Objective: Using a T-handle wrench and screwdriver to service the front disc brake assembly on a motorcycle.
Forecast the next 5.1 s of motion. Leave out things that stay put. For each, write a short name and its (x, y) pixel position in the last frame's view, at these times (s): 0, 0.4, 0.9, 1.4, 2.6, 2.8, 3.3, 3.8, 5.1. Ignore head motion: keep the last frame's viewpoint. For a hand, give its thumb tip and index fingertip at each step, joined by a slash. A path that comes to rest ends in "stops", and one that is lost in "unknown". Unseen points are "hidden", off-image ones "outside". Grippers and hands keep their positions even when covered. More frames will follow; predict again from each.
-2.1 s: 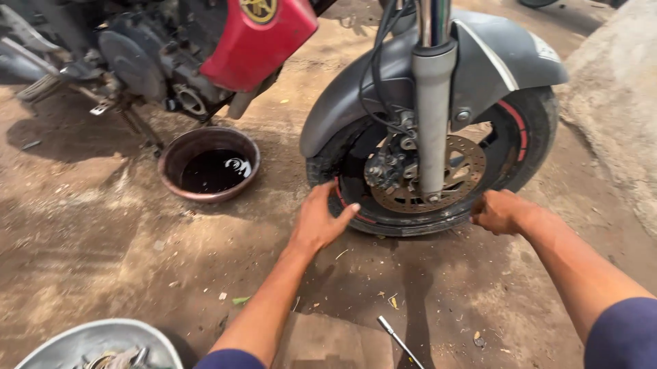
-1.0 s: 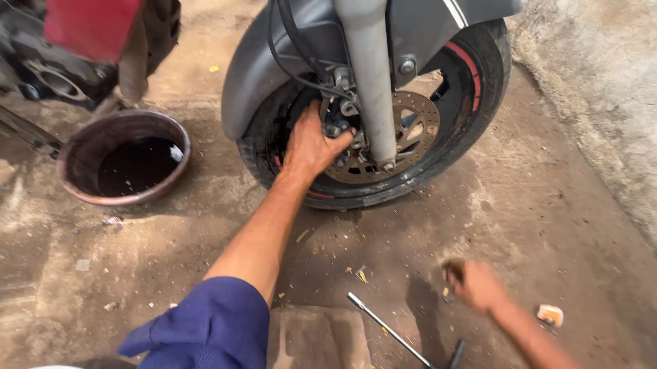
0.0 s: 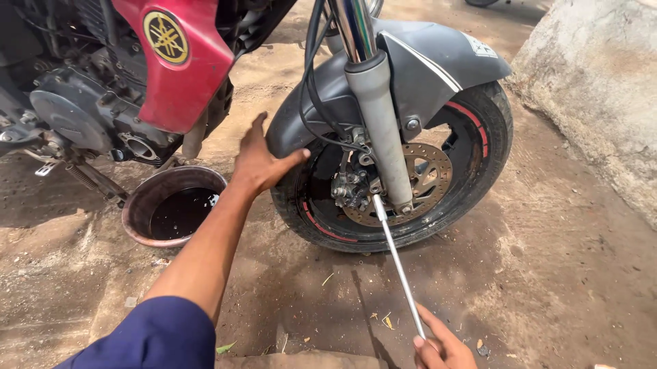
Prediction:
T-handle socket wrench: (404, 282) (352, 255) (318, 242) (360, 240) (358, 217) (386, 205) (385, 212) (370, 160) (371, 158)
left hand: (300, 147)/(259, 109) (305, 158)/(265, 114) (301, 167)/(264, 122) (304, 170)/(271, 126) (294, 179)/(260, 135) (294, 181)/(259, 134) (294, 178)/(258, 136) (295, 180)/(258, 138) (297, 180)/(262, 134)
right hand: (413, 344)/(414, 312) (340, 294)/(360, 264) (313, 276)/(340, 251) (402, 274)/(404, 251) (416, 244)/(420, 220) (440, 228)/(439, 207) (436, 228)/(430, 210) (438, 166)/(439, 162) (437, 134)/(439, 130)

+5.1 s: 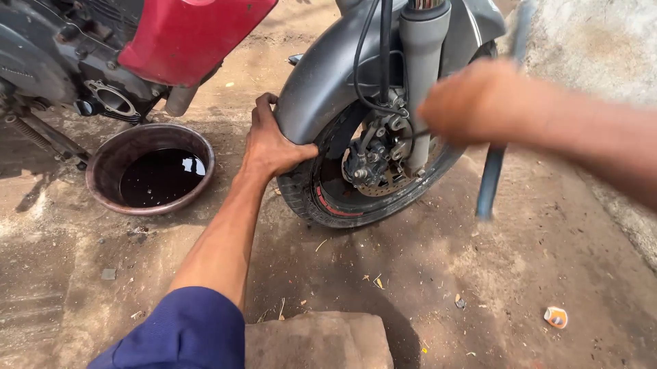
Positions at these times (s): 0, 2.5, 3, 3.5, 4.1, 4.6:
T-handle socket wrench: (447, 127) hidden (387, 233) (388, 200) (389, 203) (372, 220)
left hand: (312, 148)/(268, 92) (390, 170)/(358, 123) (389, 166)/(362, 124) (388, 166)/(364, 125) (316, 147)/(289, 128) (310, 147)/(265, 103)

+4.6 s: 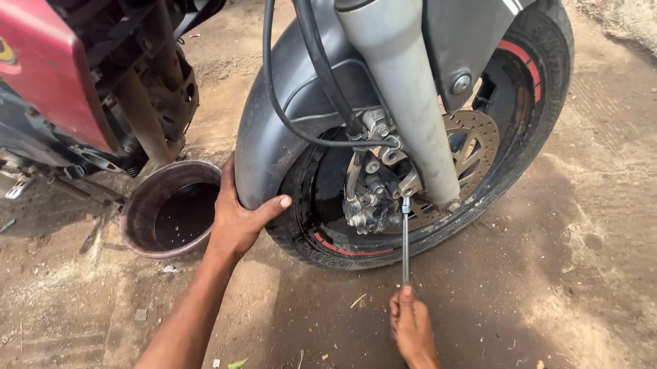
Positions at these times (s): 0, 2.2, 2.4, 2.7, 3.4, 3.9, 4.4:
T-handle socket wrench: (406, 264) hidden (472, 276) (474, 258) (498, 204) (502, 190) (491, 249)
left hand: (289, 201)/(242, 149) (289, 202)/(266, 186) (290, 197)/(264, 187) (291, 200)/(264, 188) (293, 201)/(272, 188) (298, 206)/(278, 192) (296, 197)/(272, 184)

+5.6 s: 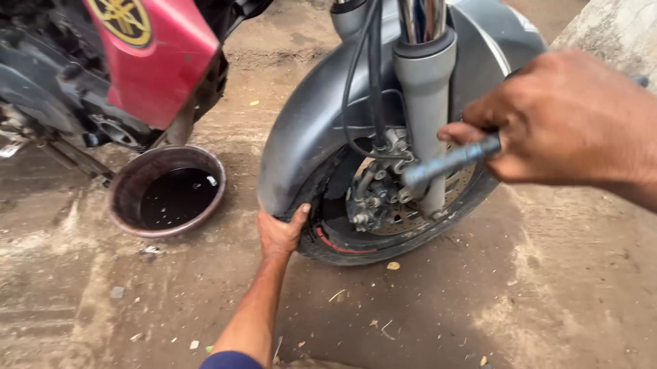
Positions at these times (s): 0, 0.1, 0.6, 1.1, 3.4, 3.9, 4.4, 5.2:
T-handle socket wrench: (467, 154) (439, 158) (413, 171) (475, 186) hidden (487, 351) (473, 302) (426, 141)
left hand: (307, 202)/(284, 190) (307, 200)/(280, 187) (312, 204)/(284, 187) (310, 206)/(285, 191) (398, 191)/(382, 148) (400, 209)/(386, 153) (396, 207)/(360, 159) (392, 199)/(359, 160)
right hand: (456, 147)/(475, 143) (431, 161)/(433, 146) (442, 173)/(433, 157) (476, 163)/(501, 182) unknown

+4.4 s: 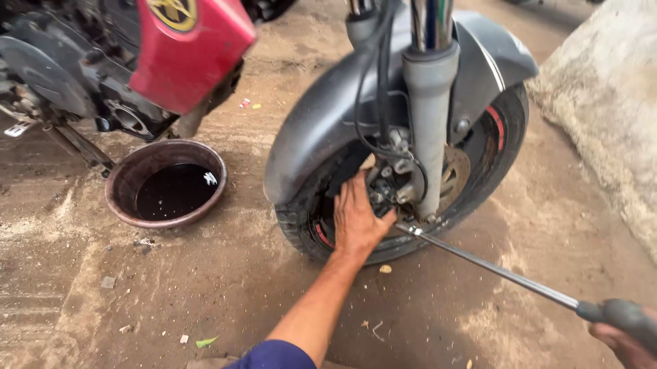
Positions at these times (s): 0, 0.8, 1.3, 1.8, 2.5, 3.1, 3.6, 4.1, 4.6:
T-handle socket wrench: (465, 305) (430, 149) (457, 147) (470, 149) (486, 151) (480, 152) (463, 141) (476, 147) (482, 157)
left hand: (396, 212)/(365, 166) (393, 205)/(364, 167) (393, 209)/(368, 169) (392, 211)/(367, 168) (393, 209)/(369, 163) (399, 211)/(370, 165) (516, 147)/(488, 122) (540, 163)/(508, 149) (550, 157)/(516, 145)

